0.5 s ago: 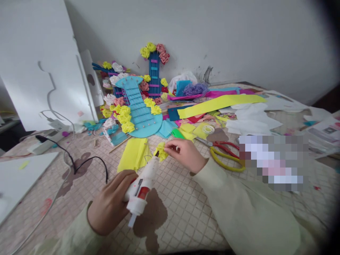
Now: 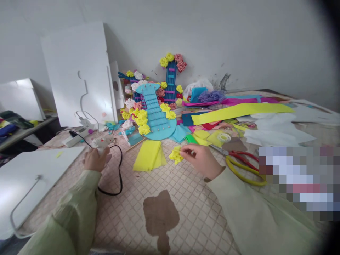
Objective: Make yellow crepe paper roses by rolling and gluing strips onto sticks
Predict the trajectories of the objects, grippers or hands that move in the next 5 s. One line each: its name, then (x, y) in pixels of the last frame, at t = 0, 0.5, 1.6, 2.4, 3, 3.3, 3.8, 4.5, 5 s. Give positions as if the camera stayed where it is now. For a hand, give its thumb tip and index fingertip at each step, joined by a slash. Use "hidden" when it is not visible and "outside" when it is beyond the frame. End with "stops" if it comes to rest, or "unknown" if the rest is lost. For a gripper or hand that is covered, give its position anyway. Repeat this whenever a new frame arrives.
white hot glue gun: (125, 164) (106, 149) stops
yellow crepe paper rose: (176, 154) (175, 154) (173, 158) (173, 159) (172, 159) (171, 158) (170, 158) (170, 159) (168, 157)
thin wooden stick: (188, 152) (187, 152) (178, 153) (180, 157) (178, 158) (177, 157) (178, 159) (179, 159) (181, 157)
right hand: (182, 152)/(179, 153) (182, 152)/(180, 154) (179, 156)/(177, 157) (179, 159)/(178, 158) (179, 160)/(182, 163) (178, 158)/(177, 160) (177, 159)/(176, 158) (176, 161)/(176, 160) (178, 159)/(179, 158)

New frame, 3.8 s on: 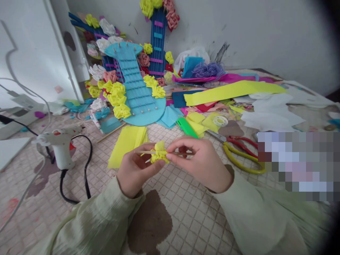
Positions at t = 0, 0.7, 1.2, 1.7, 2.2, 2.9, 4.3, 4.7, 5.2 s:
yellow crepe paper rose: (159, 153) (159, 154) (156, 151) (164, 158) (170, 167) (166, 164) stops
thin wooden stick: (171, 153) (171, 154) (174, 151) (195, 131) (174, 154) (177, 153) (165, 156) stops
left hand: (165, 162)/(161, 150) (164, 162)/(161, 153) (161, 158)/(156, 147) (166, 168)/(161, 152) (172, 167)/(167, 166) (166, 162)/(166, 163) (165, 156)/(167, 157) (167, 162)/(169, 155) (168, 163)/(167, 160)
right hand: (169, 154)/(168, 153) (168, 156)/(167, 155) (171, 153)/(171, 152) (183, 145)/(180, 141) (169, 159)/(179, 164) (168, 161)/(177, 164) (171, 157)/(159, 157) (166, 157)/(165, 154) (167, 156)/(164, 157)

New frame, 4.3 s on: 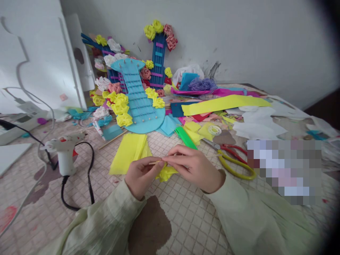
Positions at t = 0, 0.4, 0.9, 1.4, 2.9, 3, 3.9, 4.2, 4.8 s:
thin wooden stick: (166, 162) (168, 162) (167, 161) (169, 162) (169, 162) (170, 161) (168, 160) (169, 159) (176, 158)
left hand: (165, 162)/(168, 164) (167, 168)/(169, 162) (169, 169)/(167, 166) (166, 166)/(168, 165) (165, 165)/(166, 163) (166, 166)/(166, 162) (164, 161)/(165, 164) (161, 158)/(164, 159) (56, 167)/(21, 155)
right hand: (171, 163)/(160, 163) (167, 163)/(165, 160) (168, 162)/(165, 163) (167, 163)/(167, 160) (169, 161)/(165, 164) (169, 161)/(166, 165) (169, 162)/(166, 165) (170, 159)/(167, 165) (173, 158)/(170, 164)

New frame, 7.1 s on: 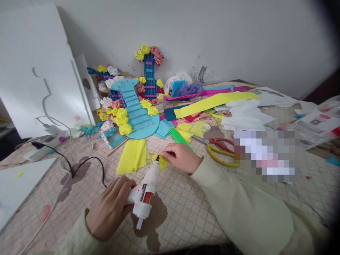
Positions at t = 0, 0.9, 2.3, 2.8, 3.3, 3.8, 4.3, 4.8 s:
white hot glue gun: (146, 190) (145, 191) (76, 161) stops
yellow crepe paper rose: (160, 161) (160, 162) (160, 164) (158, 164) (156, 163) (154, 164) (152, 164) (154, 166)
thin wooden stick: (168, 154) (168, 154) (169, 157) (164, 156) (163, 157) (161, 158) (158, 159) (159, 160)
left hand: (137, 200)/(137, 189) (134, 199)/(137, 190) (75, 186)/(60, 169) (162, 162)/(159, 161) (160, 164)/(158, 162) (159, 164)/(157, 161) (158, 164)/(157, 161) (156, 160)/(156, 162)
right hand: (162, 154)/(162, 160) (162, 154)/(163, 160) (163, 155)/(162, 161) (161, 157)/(160, 162) (160, 157)/(159, 161) (160, 160)/(158, 161) stops

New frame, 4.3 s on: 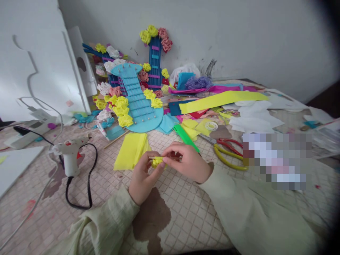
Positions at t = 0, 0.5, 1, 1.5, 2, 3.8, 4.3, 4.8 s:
yellow crepe paper rose: (157, 162) (158, 166) (159, 169) (160, 170) (161, 168) (156, 169) (156, 167) (152, 163)
thin wooden stick: (164, 157) (164, 160) (163, 165) (164, 165) (170, 163) (163, 164) (166, 166) (168, 162)
left hand: (164, 163)/(162, 159) (161, 158)/(160, 160) (159, 160)/(158, 164) (159, 159)/(158, 161) (159, 159)/(158, 159) (156, 158)/(156, 160) (158, 164)/(157, 159) (156, 160)/(156, 156)
right hand: (165, 159)/(162, 158) (164, 159)/(161, 159) (180, 156)/(175, 152) (262, 143)/(248, 128) (279, 145)/(265, 130) unknown

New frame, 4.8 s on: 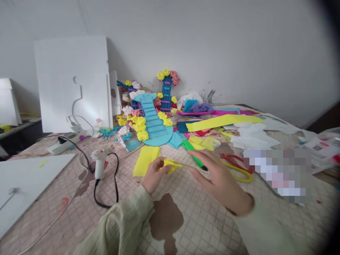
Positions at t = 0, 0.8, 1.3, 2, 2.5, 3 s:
yellow crepe paper rose: (170, 166) (166, 156) (178, 156) (178, 163) stops
thin wooden stick: (182, 166) (173, 153) (185, 152) (185, 157) (185, 158) (209, 173)
left hand: (171, 166)/(170, 164) (165, 159)/(164, 155) (146, 151)/(158, 148) (144, 157)/(162, 150) (153, 162)/(171, 155) (145, 197)/(149, 209)
right hand: (189, 169)/(184, 158) (168, 157)/(165, 155) (178, 155)/(176, 152) (176, 159)/(173, 156) (177, 157)/(176, 159) unknown

